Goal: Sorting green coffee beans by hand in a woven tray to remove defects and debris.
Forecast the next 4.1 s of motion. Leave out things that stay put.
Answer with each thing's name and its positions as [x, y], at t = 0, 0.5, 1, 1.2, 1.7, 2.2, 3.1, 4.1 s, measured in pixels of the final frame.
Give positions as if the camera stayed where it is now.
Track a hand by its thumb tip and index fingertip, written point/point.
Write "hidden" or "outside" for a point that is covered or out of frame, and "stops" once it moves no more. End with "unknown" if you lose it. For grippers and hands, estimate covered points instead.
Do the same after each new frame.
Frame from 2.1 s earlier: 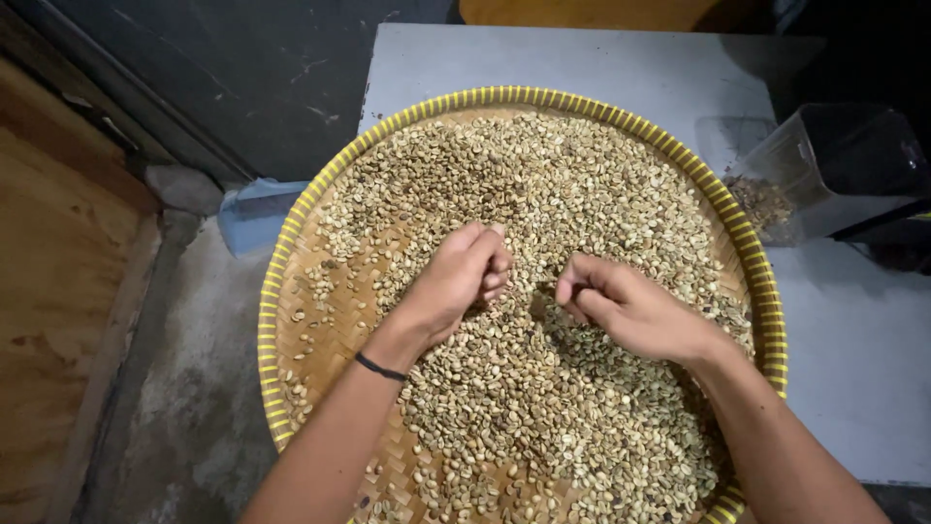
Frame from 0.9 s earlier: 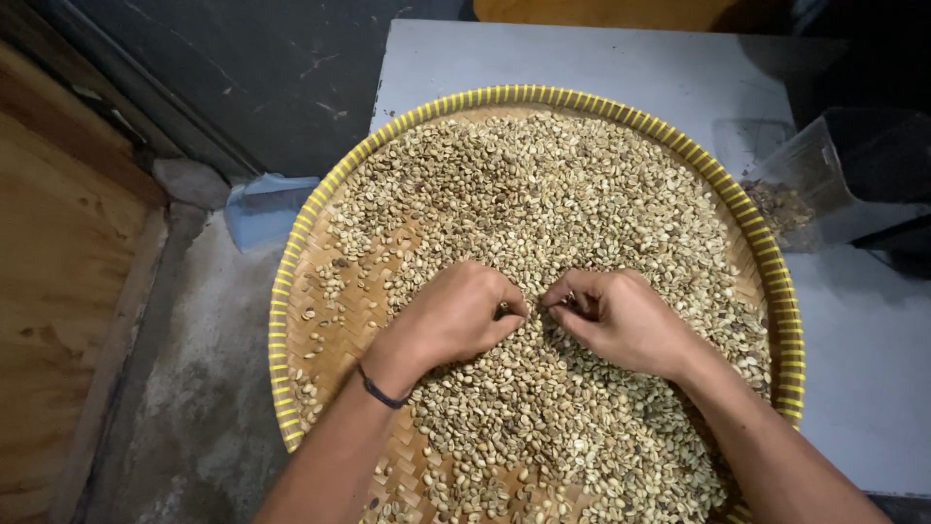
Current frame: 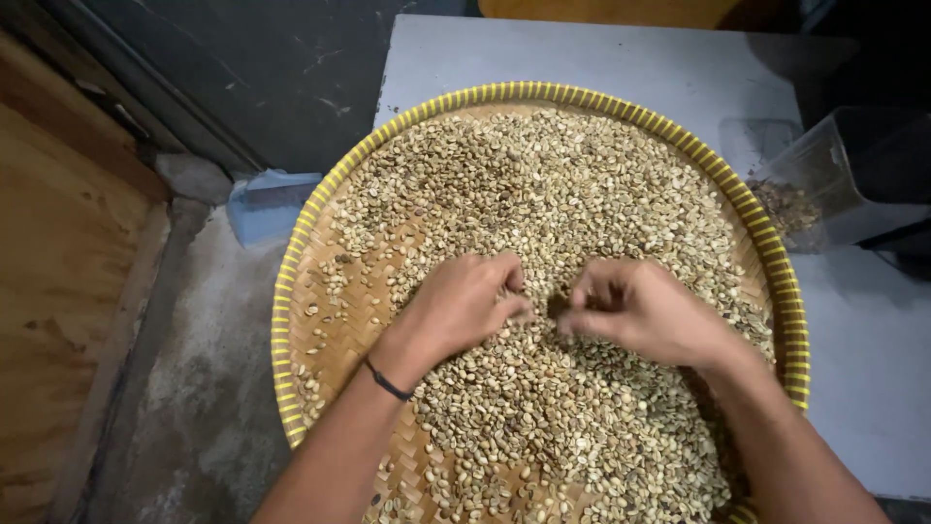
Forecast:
left hand: [517, 307]/[510, 300] [533, 377]/[536, 383] [521, 317]/[526, 314] [513, 316]/[515, 308] [510, 312]/[525, 305] [519, 300]/[525, 305] [586, 255]/[585, 190] [604, 332]/[602, 262]
right hand: [569, 334]/[574, 325] [589, 279]/[593, 282] [555, 309]/[541, 299] [559, 310]/[541, 299] [568, 297]/[572, 301] [585, 286]/[584, 294] [588, 239]/[540, 259] [920, 144]/[908, 117]

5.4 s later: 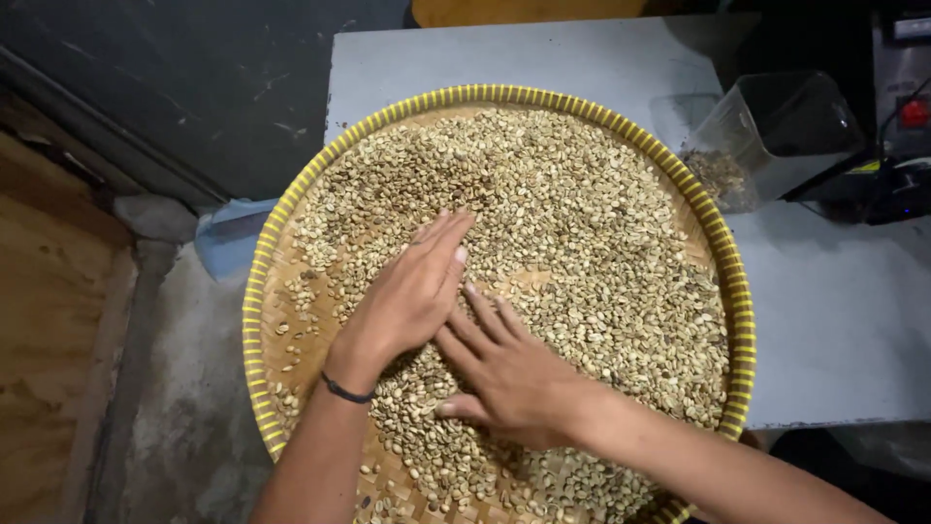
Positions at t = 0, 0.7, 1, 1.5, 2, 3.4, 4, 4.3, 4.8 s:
left hand: [455, 258]/[466, 221] [455, 281]/[473, 277] [473, 287]/[476, 285] [473, 279]/[466, 283] [495, 298]/[500, 293] [518, 299]/[511, 311] [458, 253]/[469, 255] [473, 267]/[488, 269] [499, 317]/[508, 316]
right hand: [425, 408]/[429, 324] [502, 293]/[496, 285] [506, 299]/[506, 293] [523, 265]/[521, 255] [534, 276]/[531, 278] [573, 264]/[554, 276] [566, 287]/[553, 287] [569, 308]/[556, 301] [581, 276]/[563, 260]

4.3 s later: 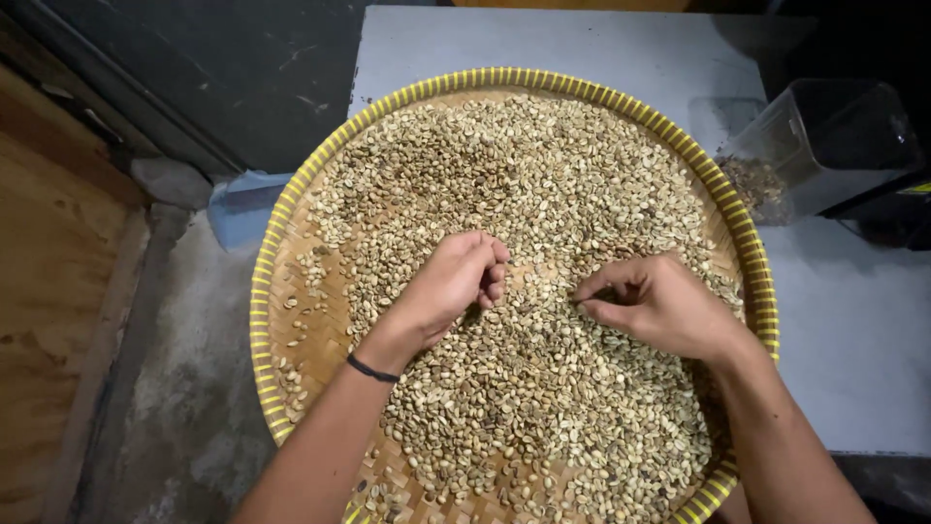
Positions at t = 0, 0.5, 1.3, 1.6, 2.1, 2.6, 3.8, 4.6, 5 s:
left hand: [491, 258]/[506, 262] [514, 312]/[523, 312] [487, 297]/[489, 298] [473, 292]/[484, 295] [484, 298]/[491, 299] [491, 284]/[492, 300] [495, 279]/[504, 281] [490, 262]/[499, 277] [474, 252]/[485, 256]
right hand: [588, 309]/[574, 301] [601, 277]/[584, 259] [540, 299]/[526, 296] [540, 301]/[522, 296] [530, 307]/[522, 306] [570, 257]/[555, 263] [563, 251]/[562, 246] [543, 305]/[526, 305] [547, 313]/[536, 308]

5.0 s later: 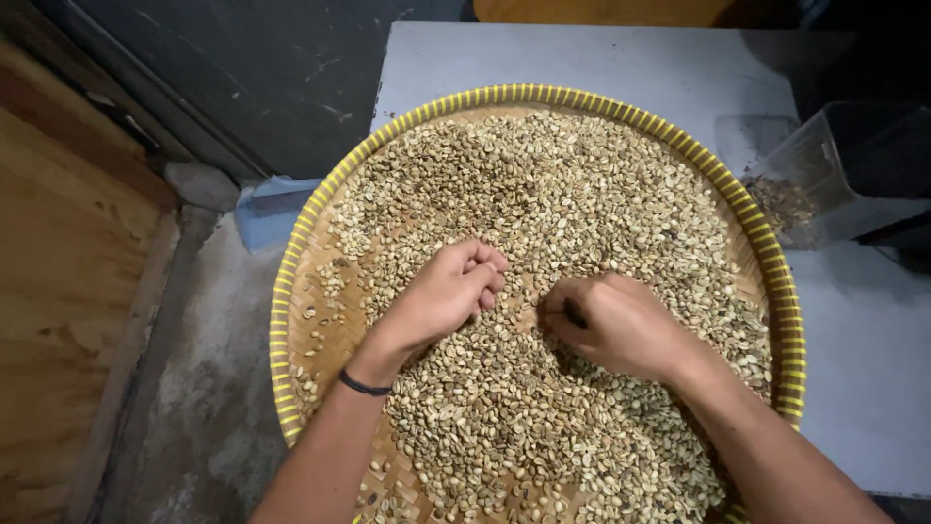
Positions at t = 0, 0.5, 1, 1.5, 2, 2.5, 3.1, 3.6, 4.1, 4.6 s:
left hand: [489, 267]/[500, 271] [486, 299]/[499, 295] [515, 296]/[527, 295] [495, 246]/[503, 262] [506, 286]/[521, 299] [504, 278]/[525, 290] [523, 295]/[528, 275] [526, 292]/[531, 275] [548, 266]/[559, 252] [566, 270]/[575, 258]
right hand: [561, 331]/[550, 325] [582, 290]/[569, 285] [584, 291]/[568, 286] [564, 365]/[558, 359] [561, 375]/[550, 357] [561, 365]/[551, 357] [605, 279]/[599, 261] [604, 274]/[595, 265] [648, 239]/[626, 237] [607, 277]/[608, 268]

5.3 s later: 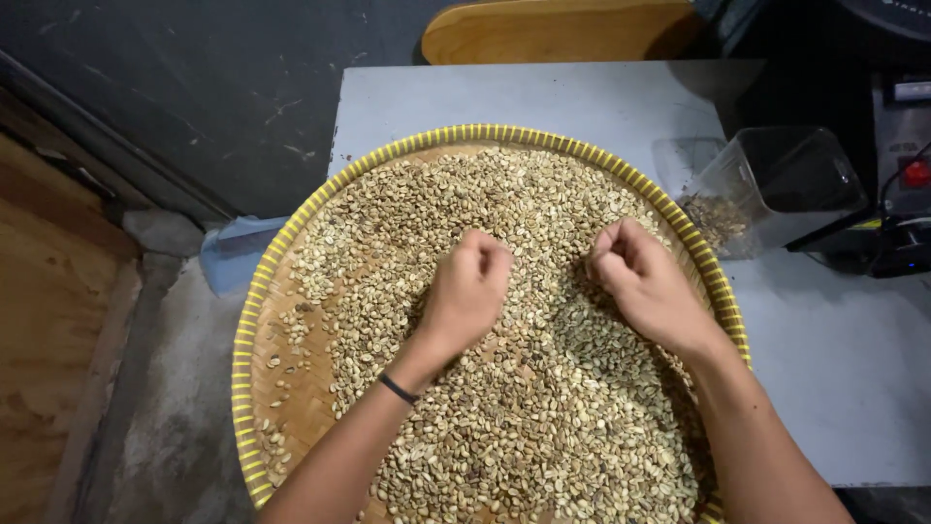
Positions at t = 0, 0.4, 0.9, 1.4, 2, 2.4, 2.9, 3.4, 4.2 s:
left hand: [501, 258]/[511, 265] [488, 262]/[506, 270] [493, 269]/[505, 274] [475, 257]/[534, 280] [449, 247]/[518, 252] [537, 298]/[563, 243] [533, 285]/[513, 230] [558, 318]/[538, 252] [474, 265]/[463, 217]
right hand: [603, 267]/[594, 262] [576, 297]/[564, 291] [578, 269]/[585, 276] [531, 271]/[514, 270] [575, 259]/[553, 251] [555, 267]/[505, 275] [589, 268]/[629, 301] [800, 177]/[766, 154] [453, 340]/[494, 273]

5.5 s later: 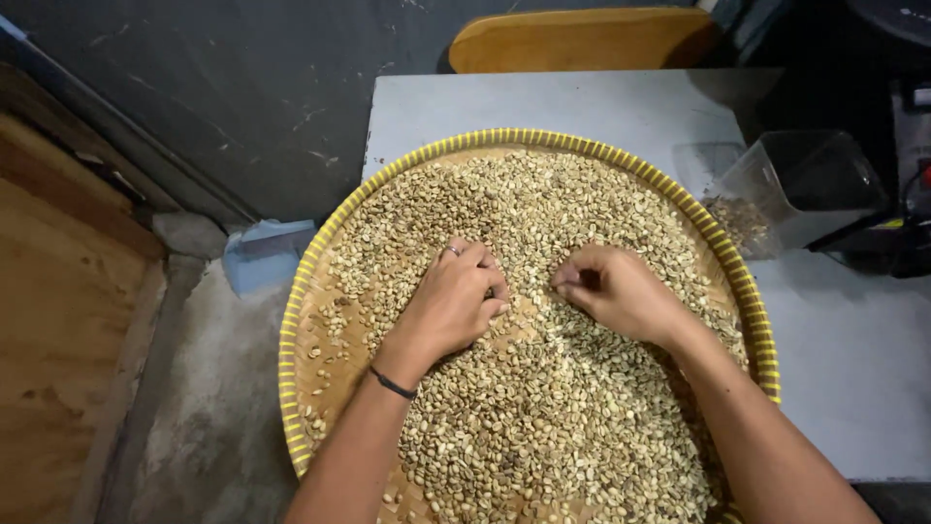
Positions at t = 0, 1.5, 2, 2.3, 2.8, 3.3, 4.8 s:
left hand: [498, 311]/[494, 311] [510, 257]/[536, 287] [453, 240]/[469, 262] [459, 239]/[481, 262] [466, 242]/[482, 265] [449, 251]/[458, 268] [511, 290]/[505, 297]
right hand: [566, 295]/[564, 293] [532, 298]/[516, 289] [488, 357]/[481, 350] [516, 315]/[521, 314] [562, 252]/[539, 231] [524, 374]/[479, 349] [545, 291]/[542, 285]

